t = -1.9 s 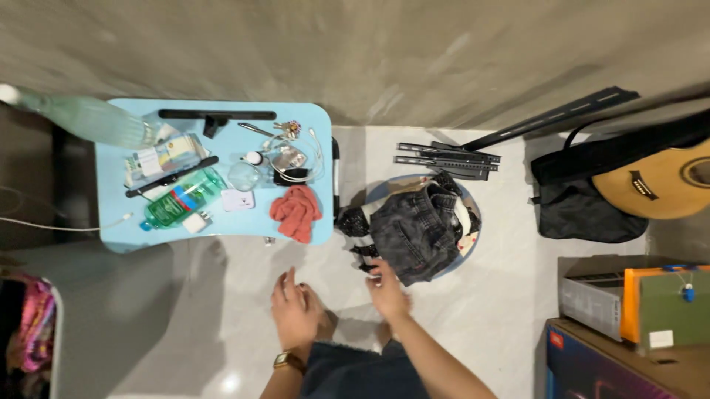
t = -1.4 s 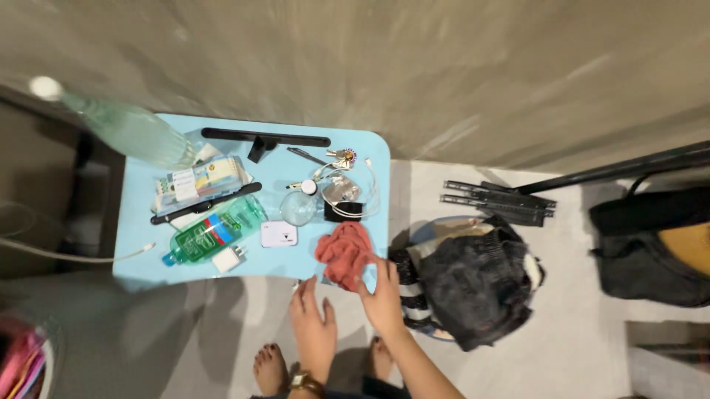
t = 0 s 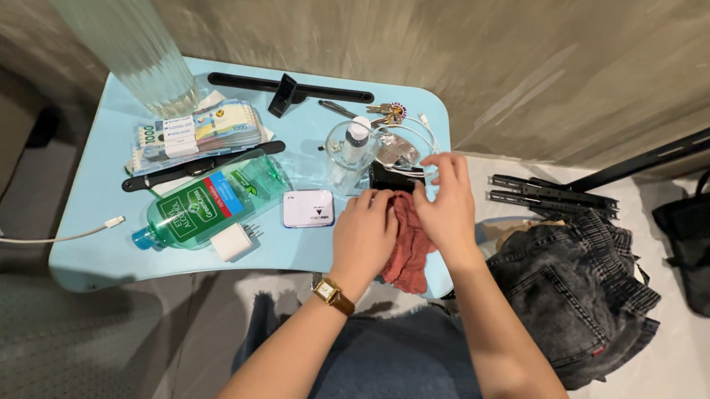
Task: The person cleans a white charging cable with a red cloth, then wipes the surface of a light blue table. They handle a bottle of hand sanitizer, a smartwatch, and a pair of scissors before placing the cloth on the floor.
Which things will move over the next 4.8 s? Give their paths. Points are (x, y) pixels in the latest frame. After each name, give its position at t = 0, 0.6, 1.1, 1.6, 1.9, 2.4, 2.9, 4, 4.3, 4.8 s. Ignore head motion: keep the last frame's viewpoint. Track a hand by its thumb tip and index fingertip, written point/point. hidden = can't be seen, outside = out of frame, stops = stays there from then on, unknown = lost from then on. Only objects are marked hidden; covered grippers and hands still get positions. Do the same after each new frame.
white charging cable: (406, 153) (418, 148) (469, 102) (499, 87) (471, 93) (446, 110) (425, 122) (467, 170) (451, 164) (419, 194)
red cloth: (408, 244) (408, 244) (408, 244) (408, 244) (408, 244) (408, 244) (408, 244) (497, 169) (490, 156) (450, 167)
silver foil blister pack: (396, 151) (409, 142) (429, 160) stops
left hand: (392, 213)/(389, 196) (386, 212)/(387, 201) (393, 206)/(392, 181) (442, 116)/(437, 109) (459, 80)/(448, 61) (421, 122)/(424, 92) (430, 133)/(371, 92) (473, 144)/(481, 102) (450, 131)/(457, 142) (460, 173)/(445, 177)
right hand: (418, 187)/(424, 166) (441, 143)/(437, 144) (504, 124)/(486, 133) (553, 123)/(533, 130) (518, 126)/(503, 123) (493, 129)/(482, 136) (497, 133)/(453, 148) (562, 149)/(528, 121) (533, 151)/(500, 113) (481, 162)/(464, 128)

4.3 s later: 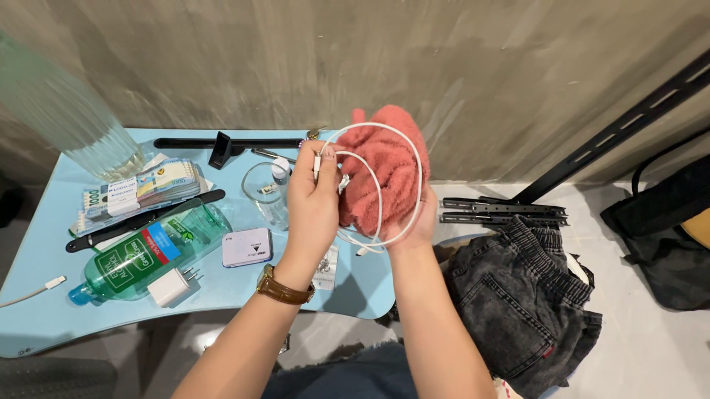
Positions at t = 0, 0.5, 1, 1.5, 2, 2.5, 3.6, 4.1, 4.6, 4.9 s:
white charging cable: (372, 183) (351, 215) (419, 209) (382, 206) (332, 104) (387, 126) (368, 134) (410, 144) (408, 146) (408, 155)
red cloth: (382, 168) (351, 182) (412, 191) (447, 183) (467, 170) (389, 186) (441, 192) (422, 180) (444, 183) (414, 181)
left hand: (329, 150)/(342, 159) (360, 186)/(351, 192) (375, 198)/(372, 200) (339, 161)/(343, 177) (290, 122)/(310, 123) (366, 162)/(364, 162) (390, 217)/(380, 215) (386, 190)/(383, 180) (363, 164)/(377, 149) (389, 180)/(391, 171)
right hand: (413, 159)/(382, 132) (372, 174)/(360, 148) (417, 144)/(389, 150) (444, 157)/(424, 148) (484, 146)/(472, 122) (387, 151)/(370, 144) (458, 144)/(443, 121) (444, 136)/(408, 127) (473, 130)/(446, 122) (447, 135)/(420, 121)

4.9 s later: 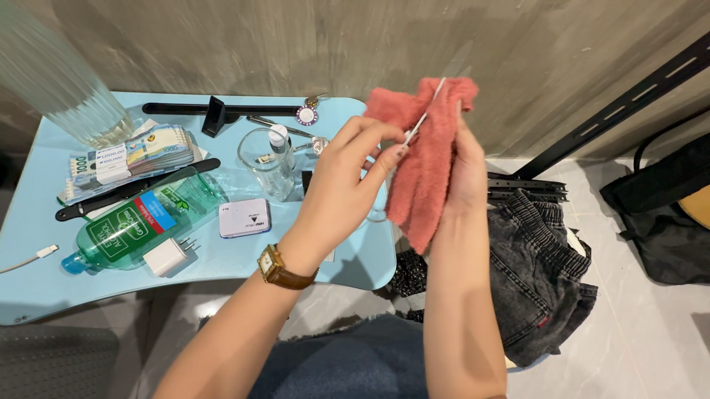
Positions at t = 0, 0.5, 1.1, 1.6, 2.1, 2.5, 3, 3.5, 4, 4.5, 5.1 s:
white charging cable: (419, 124) (414, 167) (381, 230) (379, 211) (373, 209) (364, 233) (363, 92) (392, 145) (388, 137) (307, 35) (369, 146)
red cloth: (424, 153) (436, 155) (456, 158) (447, 157) (440, 160) (416, 160) (408, 153) (395, 152) (391, 159) (389, 158) (411, 159)
left hand: (400, 151)/(402, 141) (395, 188)/(390, 187) (408, 202)/(403, 208) (400, 191)/(389, 193) (382, 179)/(369, 188) (380, 165)/(383, 157) (348, 119)/(360, 112) (382, 139)/(371, 125) (416, 69)/(425, 69) unknown
right hand: (461, 103)/(432, 88) (473, 105)/(456, 95) (491, 106)/(473, 95) (490, 104)/(471, 88) (492, 105)/(468, 95) (451, 110)/(444, 97) (452, 105)/(431, 96) (428, 110)/(416, 101) (402, 115)/(396, 116) (393, 146)/(386, 142) (414, 127)/(408, 116)

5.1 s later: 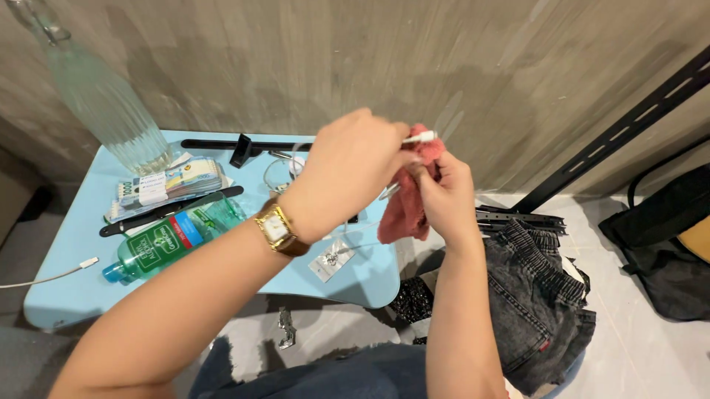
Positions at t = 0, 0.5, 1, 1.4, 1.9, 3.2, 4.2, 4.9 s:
white charging cable: (372, 177) (354, 102) (363, 178) (349, 151) (234, 197) (136, 246) (263, 204) (261, 201)
red cloth: (408, 191) (404, 201) (412, 198) (407, 185) (317, 196) (250, 237) stops
bundle of banknotes: (167, 185) (167, 185) (167, 185) (167, 185) (167, 185) (167, 185) (172, 175) (184, 173)
left hand: (403, 147)/(390, 148) (302, 53)/(309, 61) (339, 76)/(345, 62) (320, 107)/(330, 110) unknown
right hand: (410, 163)/(405, 155) (405, 174)/(398, 167) (422, 169)/(413, 160) (416, 155)/(409, 147) (313, 173)/(308, 165) (225, 226)/(224, 195) (278, 176)/(267, 184) (280, 177)/(267, 184)

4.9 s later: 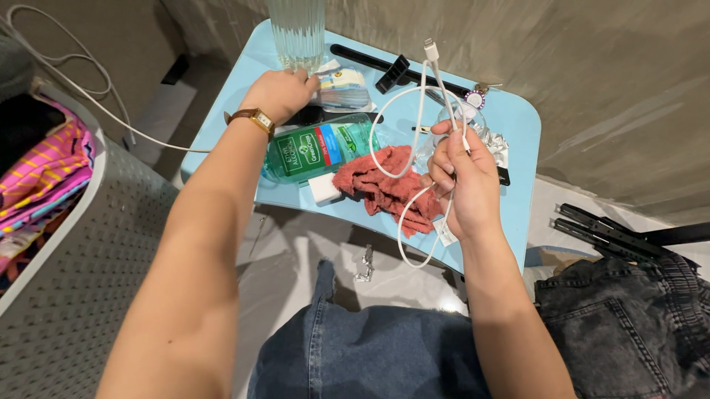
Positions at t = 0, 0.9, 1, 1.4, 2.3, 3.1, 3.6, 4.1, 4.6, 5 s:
white charging cable: (422, 150) (419, 141) (415, 141) (404, 147) (402, 149) (445, 128) (440, 133) (441, 131) (565, 138) (576, 147)
bundle of banknotes: (327, 86) (186, 155) (203, 226) (260, 221) (244, 211) (238, 211) (240, 208) (257, 220) stops
left hand: (299, 92)/(307, 79) (204, 194)/(180, 173) (220, 247)/(197, 230) (261, 232)/(250, 220) (262, 220)/(268, 208) (261, 220)/(260, 214) (265, 217)/(263, 205) (272, 241)/(267, 237) (374, 144)/(372, 130) (520, 145)/(515, 142)
right hand: (458, 131)/(436, 133) (452, 125)/(431, 129) (449, 124)/(430, 129) (438, 130)/(420, 132) (433, 131)/(416, 135) (479, 115)/(459, 121) (474, 119)/(454, 123) (479, 116)/(458, 122) (622, 133)/(596, 129) (637, 147)/(613, 147)

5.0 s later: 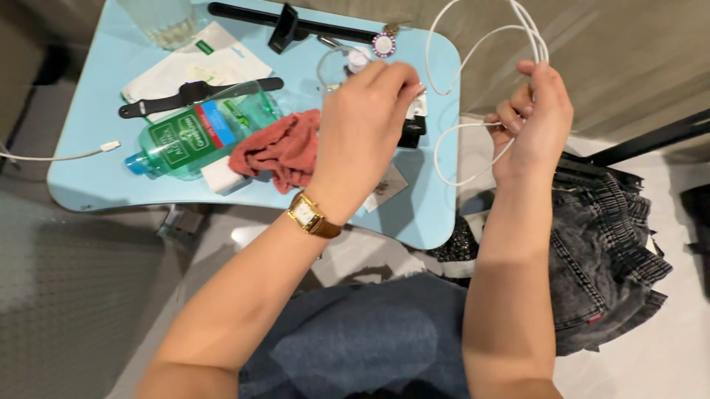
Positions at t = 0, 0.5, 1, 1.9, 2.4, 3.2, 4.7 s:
white charging cable: (488, 78) (504, 82) (500, 78) (486, 82) (390, 129) (358, 135) (294, 118)
left hand: (413, 89)/(407, 87) (372, 152)/(379, 143) (380, 149)/(386, 140) (493, 149)/(508, 25) (392, 109)/(409, 92) (355, 128)/(360, 111) (304, 130)/(276, 112)
right hand: (546, 66)/(524, 70) (563, 69)/(539, 70) (554, 72)/(532, 74) (529, 70)/(500, 69) (432, 155)/(424, 145) (432, 137)/(426, 130) (403, 159)/(403, 156)

